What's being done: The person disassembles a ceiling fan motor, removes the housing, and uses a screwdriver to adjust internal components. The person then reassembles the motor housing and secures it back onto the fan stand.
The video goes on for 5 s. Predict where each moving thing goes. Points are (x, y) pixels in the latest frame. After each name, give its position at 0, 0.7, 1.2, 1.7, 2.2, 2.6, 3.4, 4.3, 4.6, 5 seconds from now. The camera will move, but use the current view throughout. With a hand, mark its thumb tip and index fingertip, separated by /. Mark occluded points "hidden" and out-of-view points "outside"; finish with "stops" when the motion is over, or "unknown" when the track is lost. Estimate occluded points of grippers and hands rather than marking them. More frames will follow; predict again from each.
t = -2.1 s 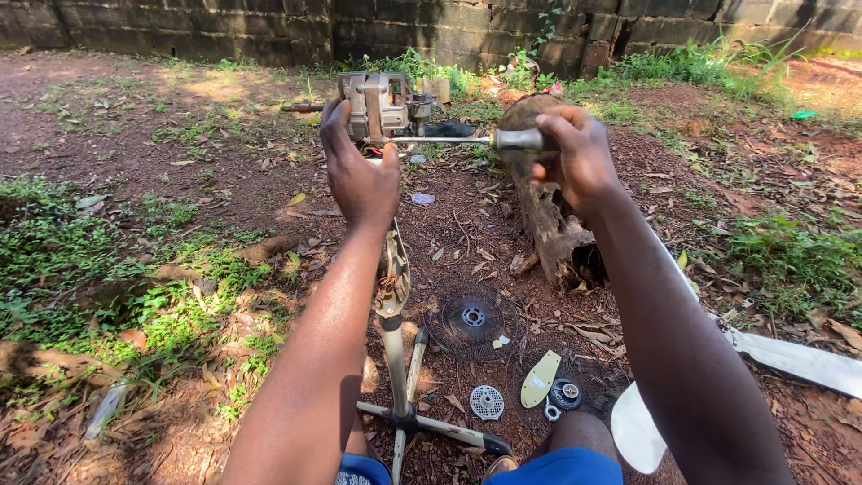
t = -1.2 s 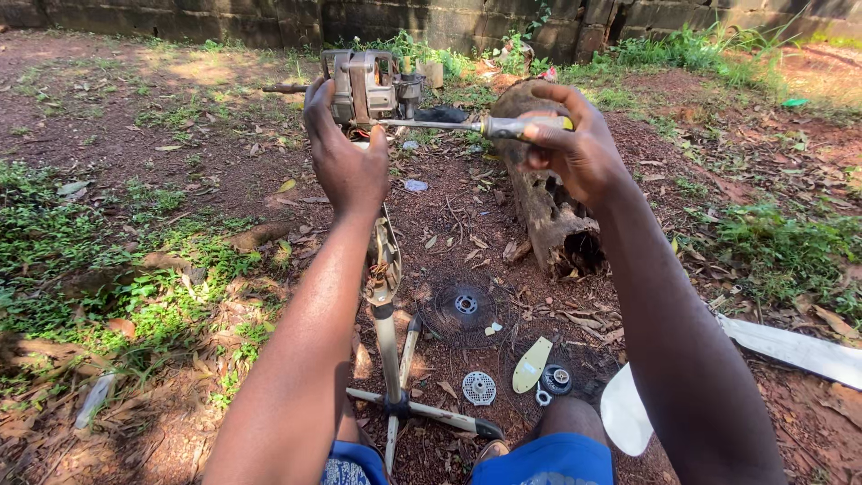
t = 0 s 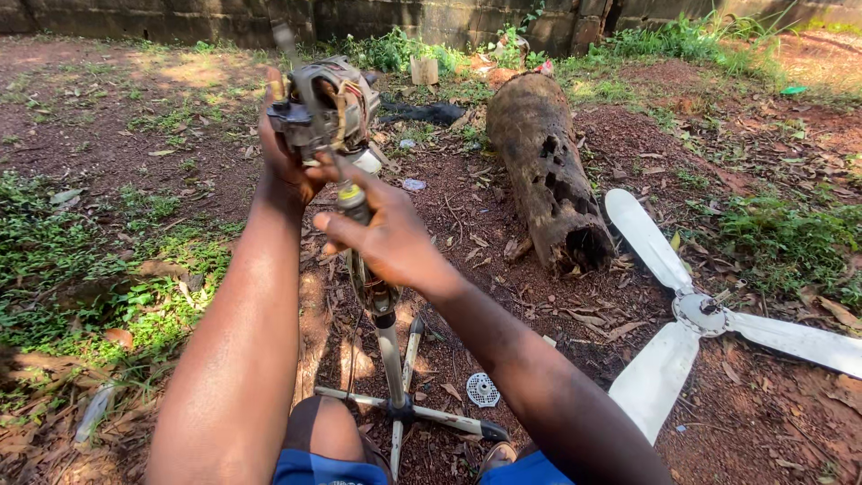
grey and yellow screwdriver: (343, 182) (417, 155) (428, 56) (427, 149) (429, 69) (423, 110) (435, 87) (513, 216) (546, 328) (595, 327)
metal pedestal fan motor: (327, 108) (343, 103) (343, 99) (347, 102) (348, 104) (346, 104) (351, 104) (347, 112) hidden hidden
left hand: (275, 83)/(321, 84) (314, 92)/(299, 61) (360, 98)/(312, 73) (357, 95)/(314, 75) (359, 97)/(315, 76) (356, 99)/(317, 81) (380, 139)/(309, 66) (362, 303)/(366, 277) (405, 340)/(435, 329) (449, 345)/(475, 344)
right hand: (322, 221)/(318, 167) (381, 181)/(383, 140) (393, 82)/(397, 69) (395, 161)/(403, 176) (397, 92)/(401, 94) (402, 135)/(396, 134) (396, 111)/(400, 93) (488, 215)/(476, 188) (539, 310)/(528, 283) (576, 317)/(569, 307)

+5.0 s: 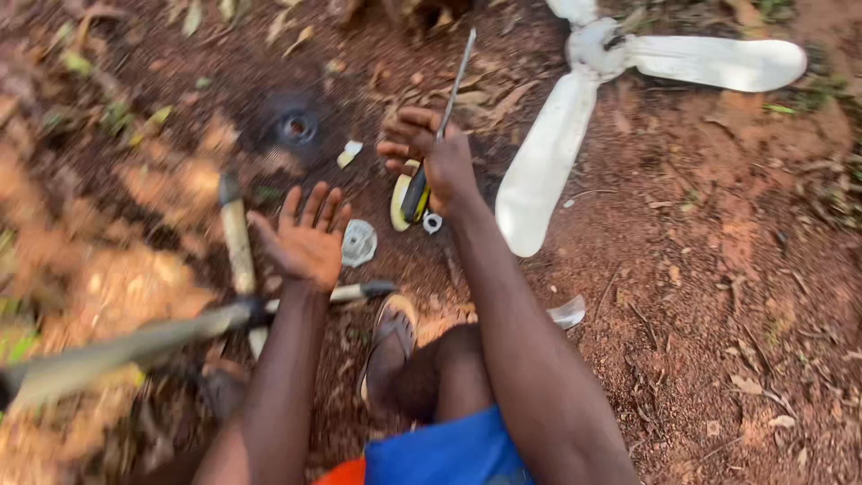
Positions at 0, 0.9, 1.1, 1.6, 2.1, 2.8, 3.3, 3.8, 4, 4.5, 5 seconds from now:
grey and yellow screwdriver: (439, 135) (418, 205) (418, 198) (417, 195) (417, 194) (419, 192) (424, 185) (421, 174) (421, 167) (387, 327) hidden
small metal screw: hidden hidden hidden hidden hidden hidden hidden hidden (383, 171) (283, 365) hidden
left hand: (252, 224)/(297, 198) (380, 205)/(384, 208) (386, 209)/(390, 211) (378, 213)/(382, 215) (378, 223)/(381, 221) (380, 217)/(380, 214) (378, 216)/(383, 215) (382, 194)/(381, 190) (371, 174)/(373, 170) (257, 365)/(267, 338) unknown
right hand: (410, 129)/(399, 113) (420, 209)/(418, 206) (421, 205)/(421, 199) (420, 199)/(420, 190) (425, 197)/(421, 179) (424, 196)/(423, 190) (420, 191)/(422, 191) (403, 176)/(403, 175) (400, 174)/(395, 169) (304, 373)/(283, 348) unknown

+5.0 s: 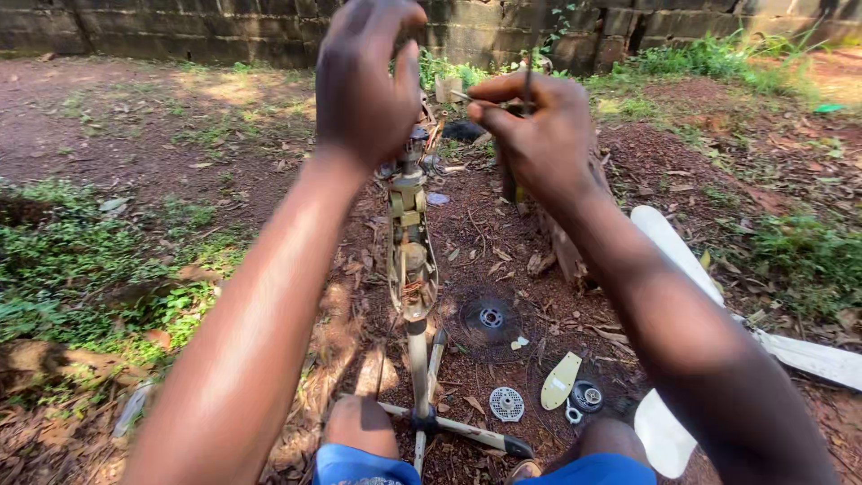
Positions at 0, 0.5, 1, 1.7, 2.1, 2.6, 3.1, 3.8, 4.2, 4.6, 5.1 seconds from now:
grey and yellow screwdriver: (524, 108) (504, 102) (495, 85) (475, 93) (521, 118) (532, 135) (551, 114) (539, 138) (507, 127) (520, 112) (523, 100)
metal pedestal fan motor: (411, 137) (414, 126) (418, 119) (410, 121) (408, 119) (408, 119) (410, 118) (408, 115) stops
small metal screw: (462, 96) (445, 102) (444, 98) hidden hidden hidden hidden hidden hidden hidden hidden
left hand: (416, 53)/(423, 27) (445, 84)/(451, 84) (448, 76)/(455, 74) (436, 88)/(447, 85) (437, 85)/(445, 92) (426, 96)/(445, 96) (429, 100)/(441, 89) (432, 98)/(447, 86) (434, 98)/(448, 88) (423, 66)/(451, 58) (431, 69)/(449, 76)
right hand: (474, 112)/(473, 103) (455, 104)/(455, 95) (450, 86)/(449, 95) (437, 99)/(449, 99) (496, 93)/(497, 97) (525, 179)/(531, 128) (584, 152)/(597, 113) (563, 172)/(580, 143) (515, 162)/(560, 111) (540, 126)/(577, 55) (544, 117)/(592, 58)

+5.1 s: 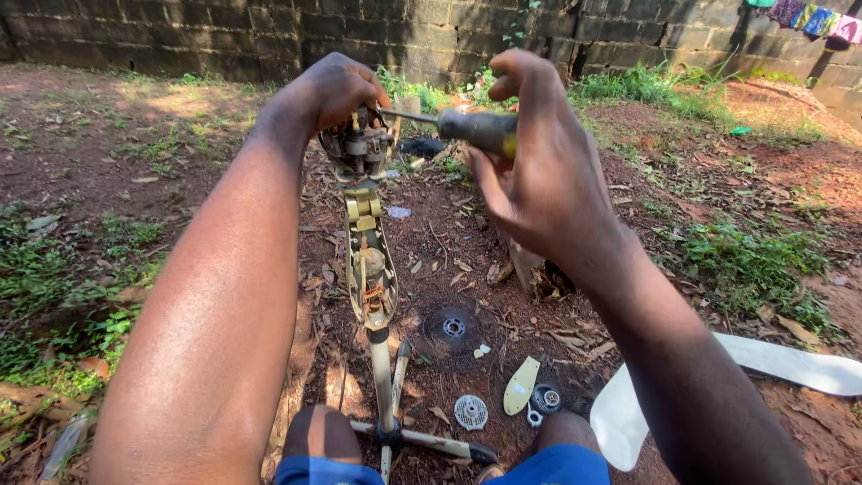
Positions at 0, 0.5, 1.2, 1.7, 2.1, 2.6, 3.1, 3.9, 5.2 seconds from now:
grey and yellow screwdriver: (446, 123) (392, 133) (278, 140) (211, 140) (175, 120) (156, 131) (175, 135) (183, 144) (188, 150)
metal pedestal fan motor: (358, 139) (334, 141) (340, 167) (336, 139) (325, 128) (318, 134) stops
left hand: (374, 101)/(391, 107) (348, 105)/(369, 107) (248, 175)/(204, 136) (102, 164)/(84, 135) (59, 116)/(75, 98) (32, 133)/(78, 127) (64, 140)/(106, 136) (79, 150)/(118, 147) (93, 156)/(129, 155)
right hand: (467, 137)/(498, 85) (394, 150)/(418, 73) (306, 173)/(301, 96) (343, 144)/(367, 98) (330, 139)/(361, 105) (315, 123)/(311, 103) (323, 121)/(322, 105) stops

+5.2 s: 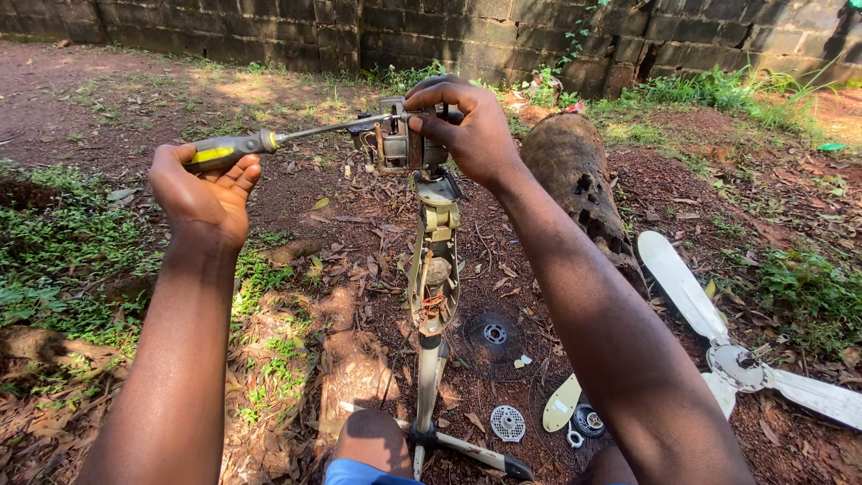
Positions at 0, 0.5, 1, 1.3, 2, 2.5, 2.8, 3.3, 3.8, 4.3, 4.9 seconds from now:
grey and yellow screwdriver: (268, 140) (269, 139) (269, 143) (266, 131) (263, 107) (254, 148) (259, 135) (261, 135) (261, 138) (262, 133) (255, 125)
left hand: (183, 142)/(214, 142) (183, 146)/(214, 144) (187, 149)/(218, 145) (174, 134)/(211, 131) (132, 92)/(158, 71) (157, 126)/(182, 120) (192, 134)/(182, 108) (182, 133)/(171, 116) (198, 148)/(177, 113) (198, 151)/(181, 113) (183, 154)/(151, 109)
right hand: (410, 119)/(408, 105) (410, 119)/(410, 106) (408, 119)/(409, 106) (407, 118)/(409, 107) (404, 89)/(401, 92) (275, 133)/(266, 135) (301, 133)/(299, 134) (308, 114)/(310, 125) (310, 110)/(309, 117) (304, 108)/(302, 106) (307, 110)/(301, 110)

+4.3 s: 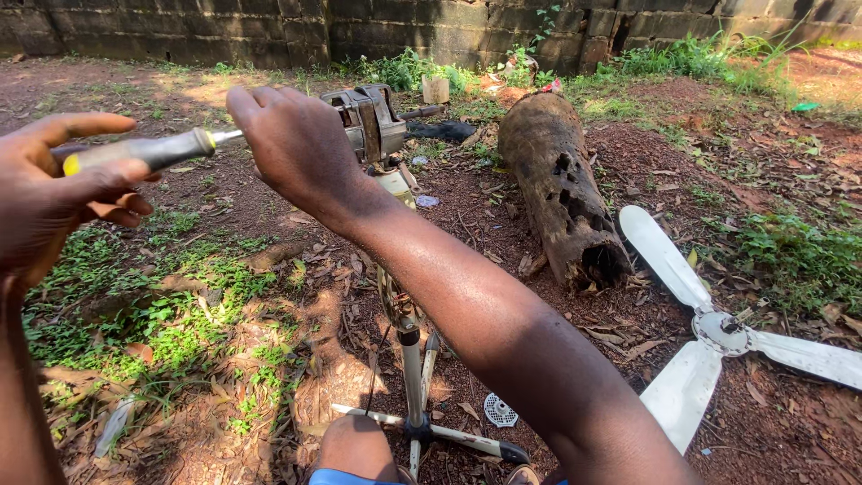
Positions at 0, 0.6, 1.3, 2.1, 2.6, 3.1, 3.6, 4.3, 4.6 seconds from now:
grey and yellow screwdriver: (209, 140) (201, 133) (200, 127) (184, 111) (192, 115) (192, 128) (186, 123) stops
left hand: (140, 165)/(119, 126) (126, 169)/(86, 125) (123, 163)/(87, 122) (42, 124)/(31, 94) (52, 131)/(36, 100) (54, 155)/(28, 121) (30, 120)/(22, 113) (46, 133)/(32, 121) (42, 132)/(30, 120)
right hand: (249, 110)/(247, 109) (254, 112)/(247, 113) (364, 121)/(332, 78) (352, 140)/(344, 82) stops

